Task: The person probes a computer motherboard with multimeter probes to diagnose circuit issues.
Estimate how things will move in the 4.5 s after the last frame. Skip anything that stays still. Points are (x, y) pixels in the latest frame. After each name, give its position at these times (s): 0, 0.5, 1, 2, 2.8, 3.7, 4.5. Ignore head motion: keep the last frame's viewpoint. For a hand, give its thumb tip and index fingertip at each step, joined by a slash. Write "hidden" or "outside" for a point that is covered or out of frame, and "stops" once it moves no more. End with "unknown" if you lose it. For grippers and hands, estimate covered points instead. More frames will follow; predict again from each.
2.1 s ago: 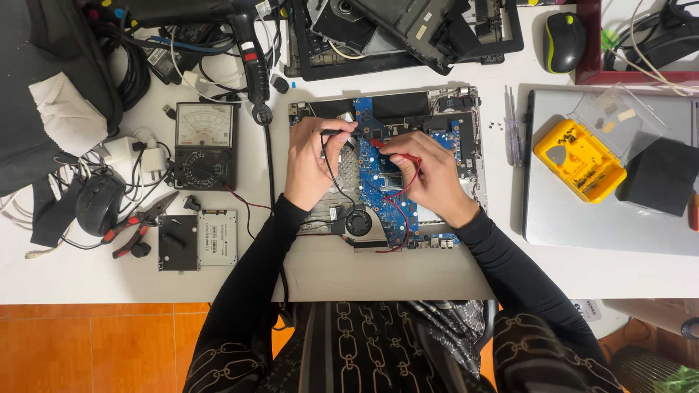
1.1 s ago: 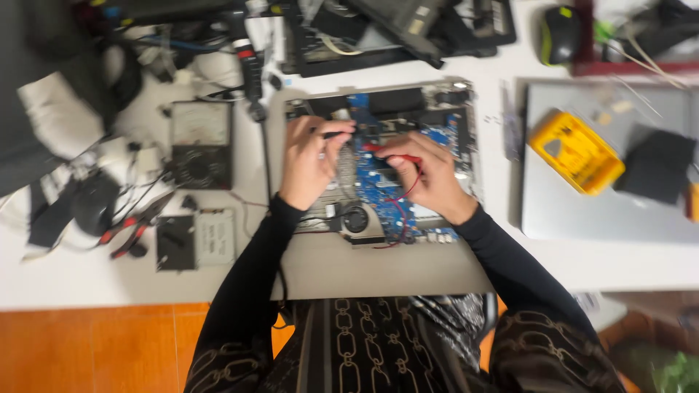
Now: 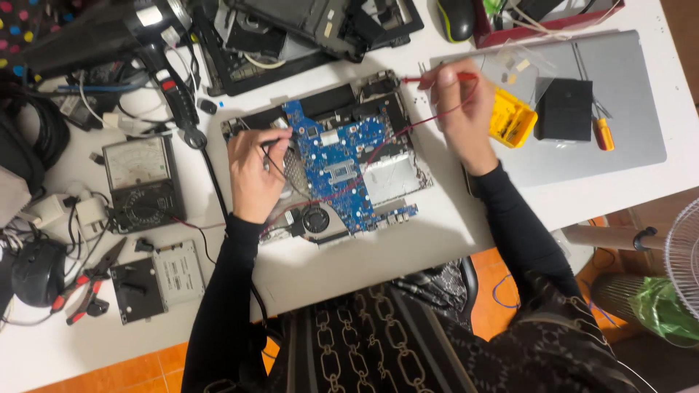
red multimeter probe: (439, 79) (415, 97) (411, 102) (382, 127) (385, 131) (387, 132) (390, 137)
right hand: (446, 71)/(435, 80) (413, 88)/(410, 99) (412, 95)/(405, 101) (381, 135)/(375, 129) (382, 141)/(377, 132) (385, 139)/(379, 134) (387, 143)/(382, 140)

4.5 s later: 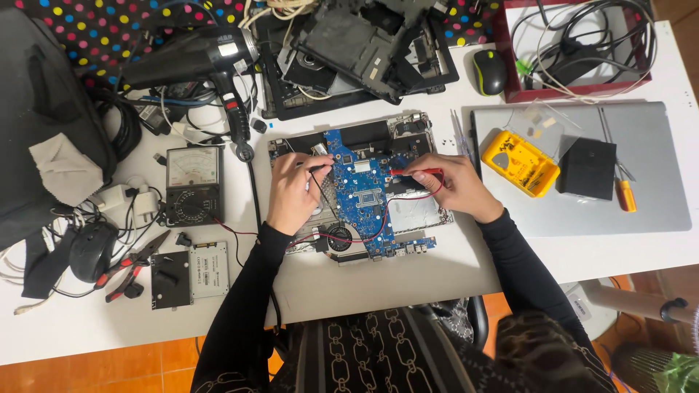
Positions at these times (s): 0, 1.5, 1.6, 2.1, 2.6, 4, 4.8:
red multimeter probe: (416, 171) (409, 171) (407, 174) (404, 174) (402, 176) (402, 171) (399, 179)
black multimeter probe: (319, 167) (349, 162) (350, 160) (348, 166) stops
left hand: (325, 168)/(328, 160) (353, 164)/(359, 161) (356, 164)/(361, 164) (354, 169)/(355, 166) stops
right hand: (413, 176)/(409, 173) (406, 175)/(401, 172) (403, 180)/(398, 176) (400, 180)/(395, 175) (397, 181)/(394, 179) (398, 173)/(394, 169) (394, 183)/(390, 180)

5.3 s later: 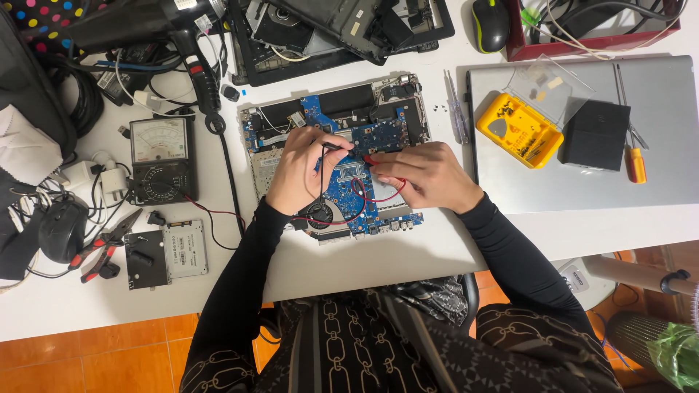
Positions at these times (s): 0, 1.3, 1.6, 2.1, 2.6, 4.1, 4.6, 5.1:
red multimeter probe: (381, 168) (427, 127) (427, 126) (401, 145) (392, 149) (390, 153) (389, 155) (367, 184)
black multimeter probe: (335, 147) (327, 140) (328, 141) (318, 135) (318, 136) (328, 143) (325, 142) (310, 154)
left hand: (344, 151)/(345, 145) (337, 142)/(339, 135) (337, 142)/(339, 137) (328, 138)/(331, 137) (329, 140)/(330, 135) (337, 146)/(336, 142) (334, 144)/(334, 142) (322, 163)/(320, 161)
right hand: (382, 177)/(379, 174) (423, 122)/(424, 123) (423, 121)/(424, 124) (397, 148)/(389, 140) (387, 157)/(379, 148) (386, 159)/(378, 150) (386, 162)/(380, 156) (366, 193)/(359, 185)

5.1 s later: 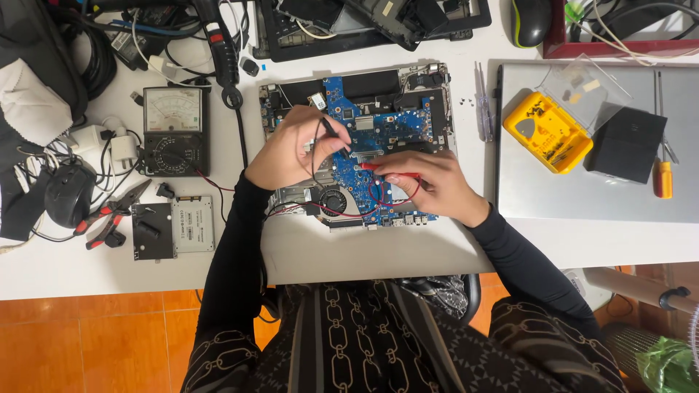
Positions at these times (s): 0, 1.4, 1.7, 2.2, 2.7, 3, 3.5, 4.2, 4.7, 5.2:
red multimeter probe: (389, 170) (393, 160) (391, 160) (384, 167) (397, 160) (414, 149) (410, 150) (426, 129) stops
black multimeter probe: (332, 133) (336, 130) (337, 130) (337, 129) (337, 127) (344, 132) (345, 133) (348, 133) (358, 141) (356, 137)
left hand: (345, 144)/(342, 141) (347, 138)/(348, 135) (348, 138)/(347, 135) (347, 138)/(347, 134) (348, 136)/(348, 132) (352, 139)/(354, 137) (355, 141)/(356, 137) (357, 140)/(361, 134) (367, 149)/(376, 134) (367, 145)/(375, 132)
right hand: (387, 180)/(381, 170) (391, 167)/(384, 157) (387, 169)/(380, 158) (387, 179)/(381, 173) (394, 169)/(386, 162) (409, 148)/(403, 147) (405, 153)/(400, 149) (424, 127)/(418, 125) stops

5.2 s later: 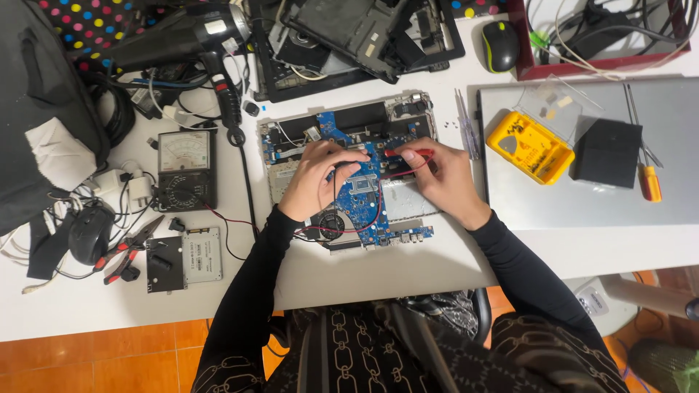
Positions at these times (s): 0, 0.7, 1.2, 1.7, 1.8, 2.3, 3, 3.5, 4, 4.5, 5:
red multimeter probe: (408, 153) (446, 137) (444, 139) (445, 137) (446, 135) (446, 133) (447, 134) (437, 141) (434, 144) stops
black multimeter probe: (347, 163) (349, 165) (348, 165) (348, 164) (348, 164) (343, 161) (334, 159) (333, 159) (338, 163) (328, 157) (333, 158)
left hand: (358, 169)/(364, 157) (360, 172)/(362, 160) (359, 171)/(362, 160) (359, 171)/(361, 162) (359, 171)/(361, 161) (354, 167)/(355, 159) (344, 168)/(347, 156) (345, 167)/(346, 160) (345, 171)/(348, 164) (338, 165)/(339, 157) (344, 161)/(344, 153)
right hand: (405, 152)/(401, 149) (444, 126)/(442, 136) (439, 129)/(439, 137) (441, 126)/(443, 133) (441, 125)/(442, 133) (443, 127)/(444, 134) (443, 126)/(442, 133) (434, 141)/(428, 134) (431, 150)/(427, 138) stops

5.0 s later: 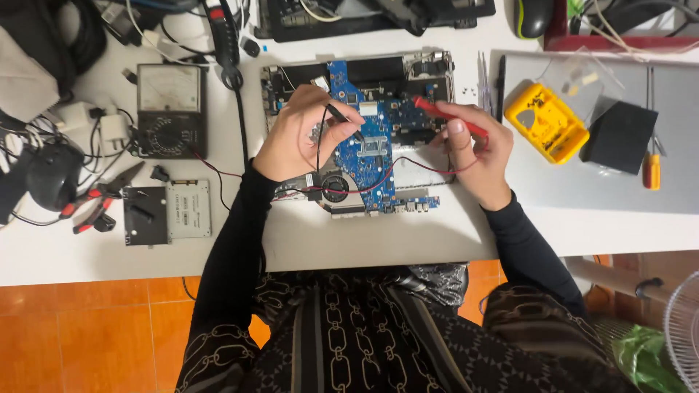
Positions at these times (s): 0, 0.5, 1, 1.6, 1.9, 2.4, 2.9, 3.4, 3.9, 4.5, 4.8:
red multimeter probe: (449, 117) (410, 197) (390, 174) stops
black multimeter probe: (341, 117) (332, 142) (332, 145) (326, 139) stops
left hand: (353, 121)/(353, 113) (345, 155)/(346, 149) (342, 158)/(343, 151) (330, 150)/(337, 146) stops
right hand: (451, 121)/(441, 104) (411, 204)/(399, 202) (385, 180)/(377, 174) (388, 174)/(380, 170) (387, 175)/(379, 169) (388, 177)/(382, 170) stops

